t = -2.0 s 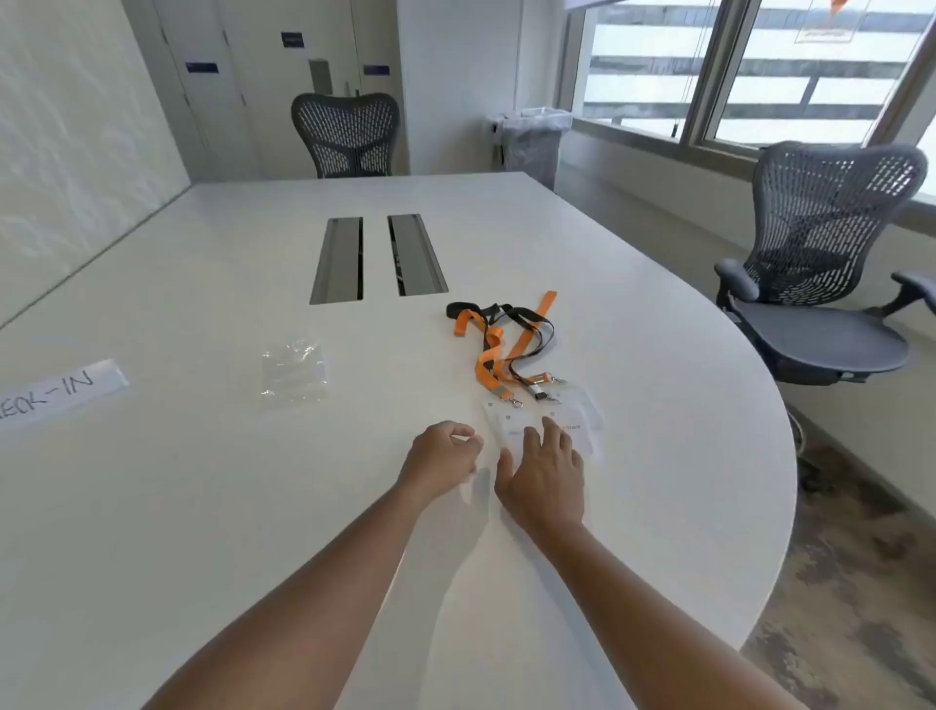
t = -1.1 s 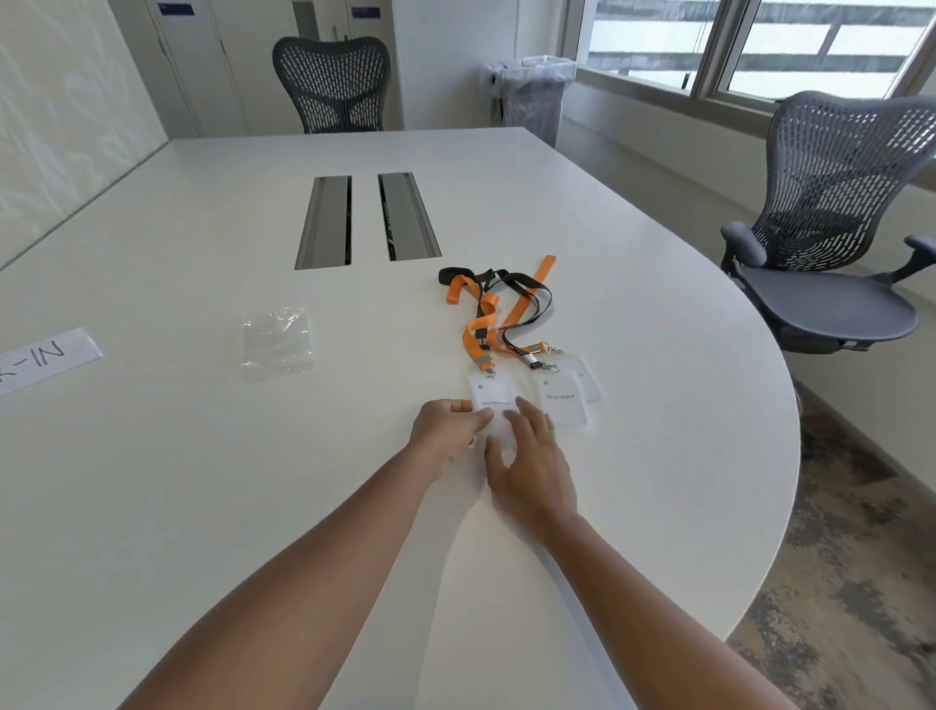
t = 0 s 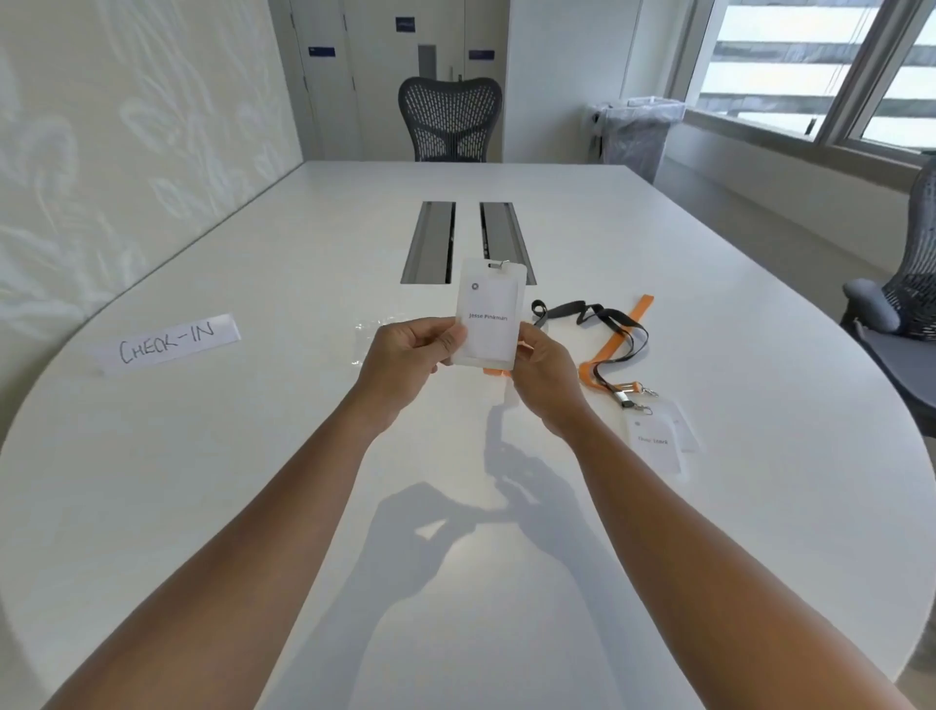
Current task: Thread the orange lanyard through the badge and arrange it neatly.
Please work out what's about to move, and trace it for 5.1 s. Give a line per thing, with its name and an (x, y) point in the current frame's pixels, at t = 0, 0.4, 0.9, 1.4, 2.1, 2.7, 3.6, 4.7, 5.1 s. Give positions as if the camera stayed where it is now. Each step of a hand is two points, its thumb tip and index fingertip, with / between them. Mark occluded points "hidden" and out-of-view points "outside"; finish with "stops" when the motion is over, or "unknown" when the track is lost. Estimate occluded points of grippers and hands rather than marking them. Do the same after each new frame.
badge with orange lanyard: (490, 313) (444, 251) (423, 290) (461, 368) (474, 373) (457, 343) (453, 358) (404, 424) (362, 444)
left hand: (461, 327)/(465, 322) (420, 263)/(425, 273) (400, 302)/(401, 311) (431, 370)/(429, 379) (455, 386)/(458, 386) (451, 364)/(454, 351) (436, 372)/(430, 371) (410, 422)/(409, 401) (369, 433)/(373, 426)
right hand: (501, 355)/(491, 329) (454, 364)/(440, 377) (479, 322)/(452, 343) (538, 278)/(517, 269) (497, 343)/(482, 342) (465, 400)/(456, 391) (476, 362)/(461, 376) (407, 405)/(433, 376) (380, 410)/(383, 416)

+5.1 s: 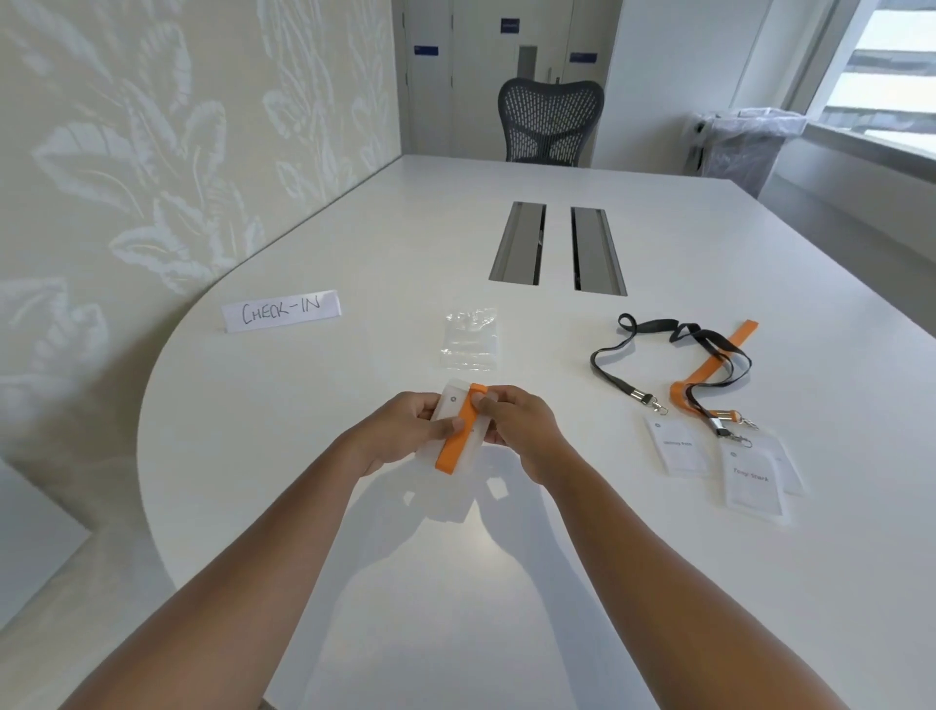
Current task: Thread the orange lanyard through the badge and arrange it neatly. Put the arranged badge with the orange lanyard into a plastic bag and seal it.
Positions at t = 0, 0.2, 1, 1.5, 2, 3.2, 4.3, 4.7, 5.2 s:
badge with orange lanyard: (458, 427) (440, 437) (495, 445) (515, 463) stops
clear plastic zip bag: (469, 338) (469, 338) (469, 338) (469, 338) (469, 338) (469, 341) (472, 314) (480, 320) (478, 340)
left hand: (465, 418)/(467, 413) (448, 418)/(446, 422) (503, 431)/(481, 403) (520, 445)/(495, 426) (465, 365)/(455, 371) (453, 332)/(447, 336) (467, 295)/(440, 305) (487, 311)/(483, 317) (489, 333)/(490, 335)
right hand: (476, 399)/(477, 405) (455, 405)/(459, 406) (511, 407)/(510, 405) (528, 422)/(526, 419) (533, 371)/(545, 387) (485, 357)/(486, 345) (496, 321)/(493, 324) (502, 346)/(495, 344) (481, 355)/(496, 347)

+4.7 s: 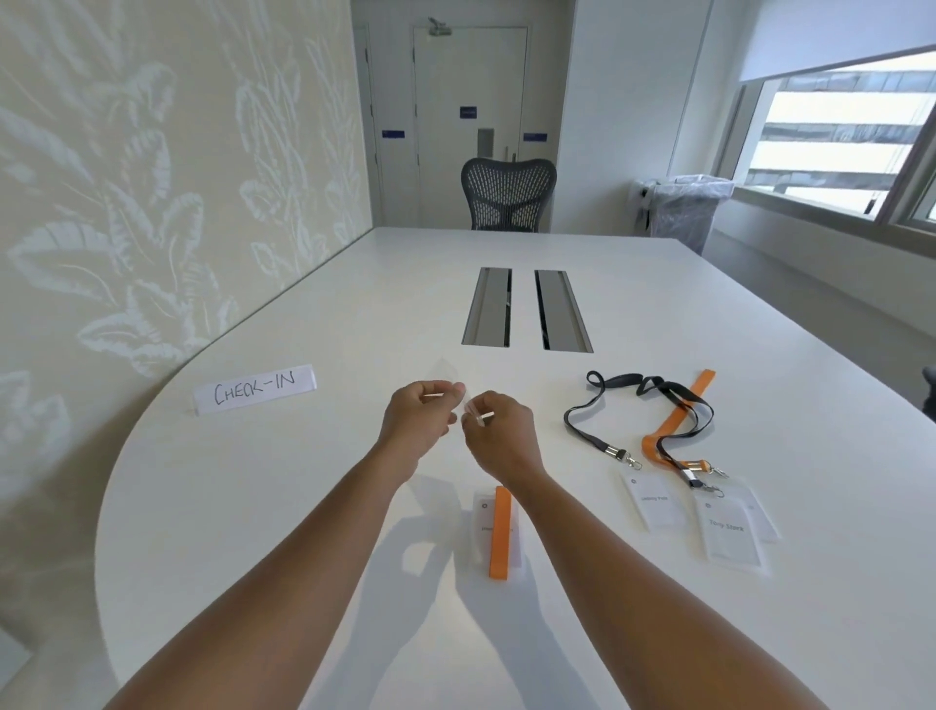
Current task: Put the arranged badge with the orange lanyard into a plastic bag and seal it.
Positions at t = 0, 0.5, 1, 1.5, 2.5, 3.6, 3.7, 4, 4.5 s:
badge with orange lanyard: (497, 533) (497, 533) (497, 533) (497, 533) (497, 533) (501, 468) (507, 448) (493, 431) (475, 426)
clear plastic zip bag: (452, 392) (450, 412) (471, 422) (467, 428) (445, 449) (437, 466) (438, 461) (443, 454) (457, 437)
left hand: (457, 383)/(454, 389) (461, 405)/(462, 406) (450, 419)/(452, 416) (487, 466)/(485, 398) (459, 477)/(441, 424) (452, 482)/(429, 435) (450, 478)/(428, 433) (461, 474)/(438, 427) (498, 448)/(456, 403)
right hand: (474, 416)/(467, 414) (454, 428)/(468, 418) (510, 433)/(514, 425) (493, 441)/(479, 408) (490, 463)/(500, 454) (519, 452)/(525, 439) (527, 432)/(535, 420) (518, 413)/(526, 403) (490, 408)/(494, 393)

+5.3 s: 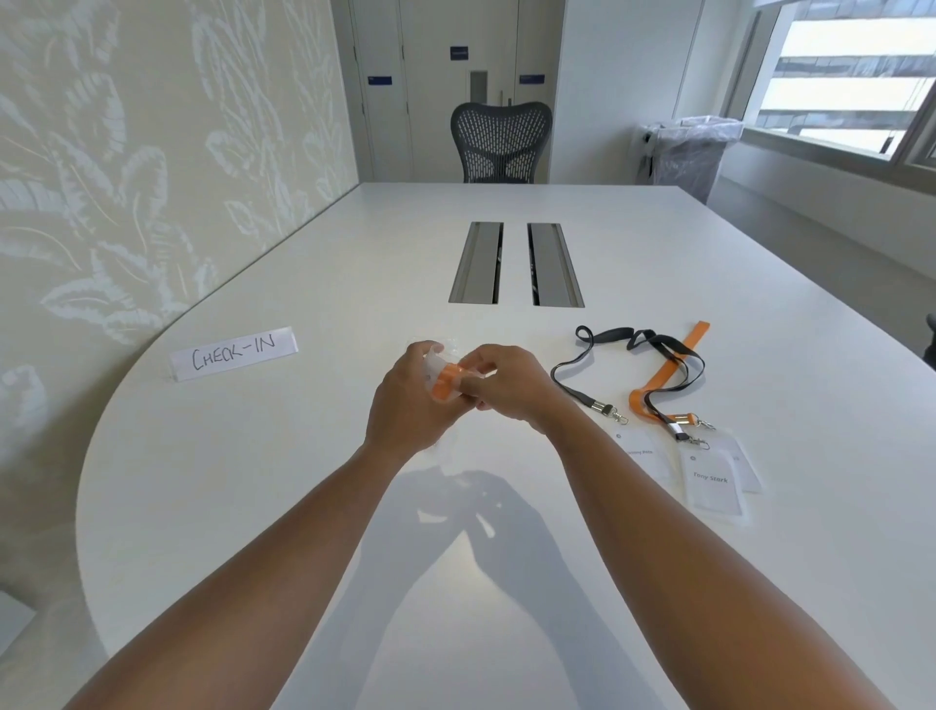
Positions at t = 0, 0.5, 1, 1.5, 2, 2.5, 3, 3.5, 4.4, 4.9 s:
badge with orange lanyard: (443, 385) (464, 415) (471, 429) (470, 416) (469, 424) (471, 422) (477, 427) (481, 433) (483, 455) (484, 458)
clear plastic zip bag: (442, 388) (467, 415) (473, 430) (470, 418) (468, 425) (471, 423) (476, 428) (480, 433) (487, 456) (488, 460)
left hand: (478, 388)/(439, 346) (458, 389)/(446, 380) (460, 403)/(444, 403) (457, 396)/(451, 382) (444, 393)/(441, 382) (441, 399)/(436, 397) (441, 397)/(445, 398) (456, 397)/(459, 397) (465, 408)/(462, 410) (466, 409)/(466, 412)
right hand: (450, 378)/(459, 377) (475, 382)/(489, 387) (489, 408)/(496, 404) (486, 392)/(495, 396) (505, 398)/(492, 397) (509, 398)/(504, 387) (518, 390)/(509, 384) (508, 399)/(505, 394) (517, 409)/(499, 412) (519, 413)/(501, 417)

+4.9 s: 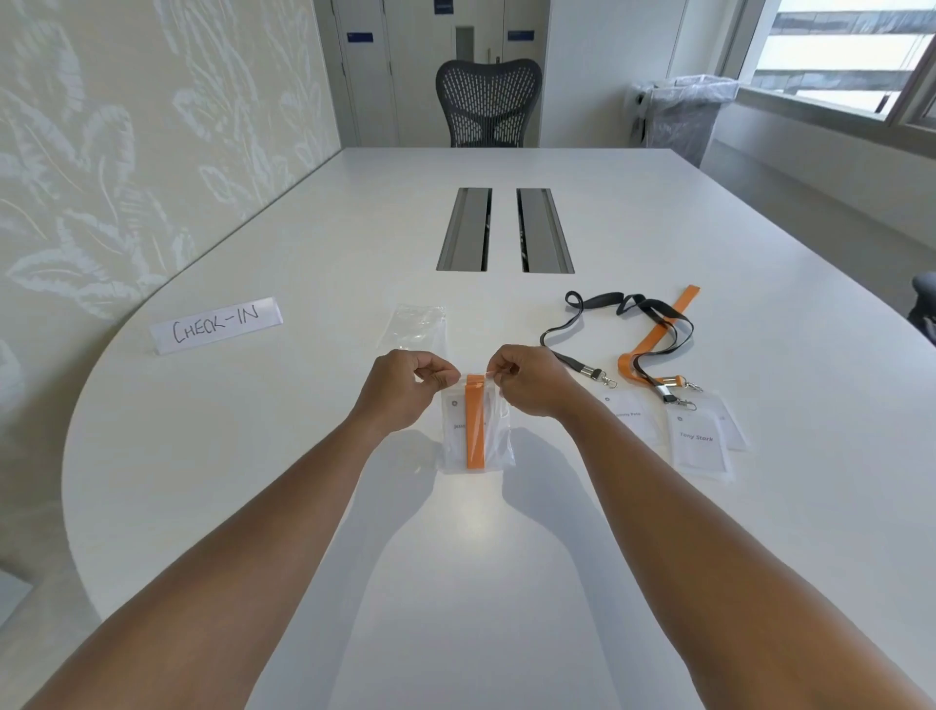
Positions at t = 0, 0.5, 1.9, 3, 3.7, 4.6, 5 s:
badge with orange lanyard: (472, 422) (476, 422) (463, 429) (462, 430) (453, 438) (471, 437) (471, 455)
clear plastic zip bag: (477, 425) (479, 424) (465, 432) (459, 432) (453, 442) (471, 449) (474, 461)
left hand: (454, 374)/(454, 378) (455, 376)/(456, 378) (442, 379)/(442, 381) (444, 374)/(446, 382) (439, 381)/(440, 390) (450, 399)/(452, 402) (453, 406)/(453, 396)
right hand: (508, 378)/(489, 382) (492, 379)/(492, 372) (487, 382)/(458, 381) (480, 385)/(487, 376) (492, 413)/(486, 397) (499, 400)/(498, 395) (484, 414)/(492, 412)

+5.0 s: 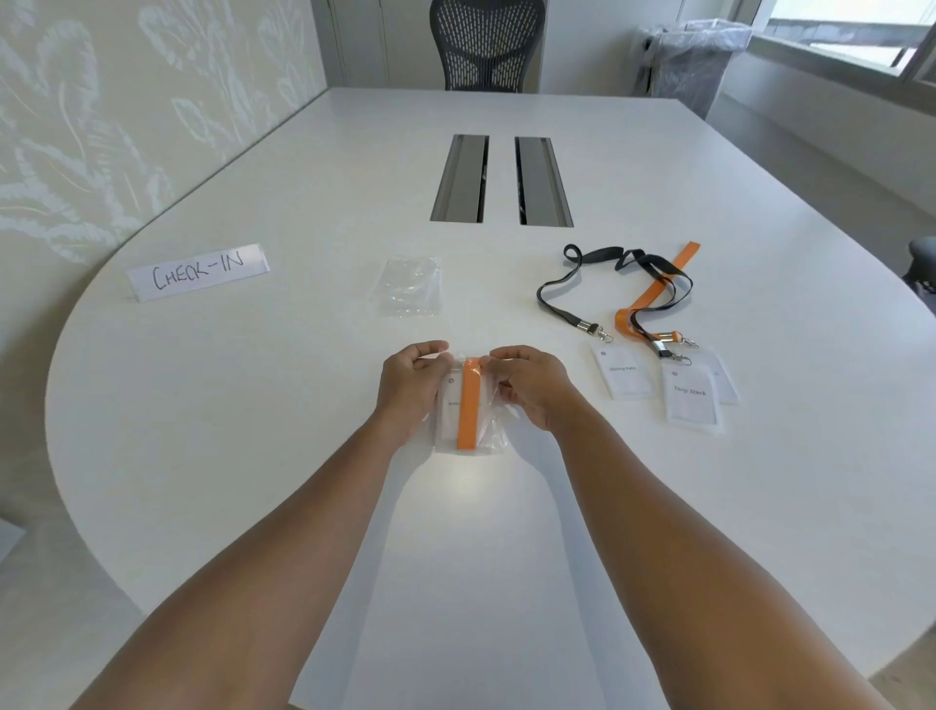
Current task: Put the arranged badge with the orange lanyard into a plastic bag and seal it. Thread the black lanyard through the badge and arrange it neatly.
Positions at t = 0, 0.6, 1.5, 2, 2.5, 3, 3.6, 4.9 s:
badge with orange lanyard: (467, 404) (464, 409) (389, 394) (271, 406) (256, 418) stops
clear plastic zip bag: (471, 407) (466, 411) (391, 399) (266, 413) (247, 422) (264, 422) stops
white name badge in clear holder: (623, 370) (623, 370) (623, 370) (623, 370) (623, 370) (623, 370) (623, 370) (607, 342)
left hand: (448, 356)/(448, 347) (455, 367)/(455, 377) (386, 349)/(389, 359) (259, 353)/(266, 368) (250, 360)/(247, 375) (307, 323)/(310, 322) (451, 314)/(451, 318) (603, 373)/(586, 330)
right hand: (480, 365)/(487, 363) (483, 369)/(498, 367) (412, 359)/(431, 347) (307, 373)/(327, 358) (300, 386)/(318, 373) (355, 346)/(373, 348) (483, 321)/(494, 326) (620, 329)/(615, 341)

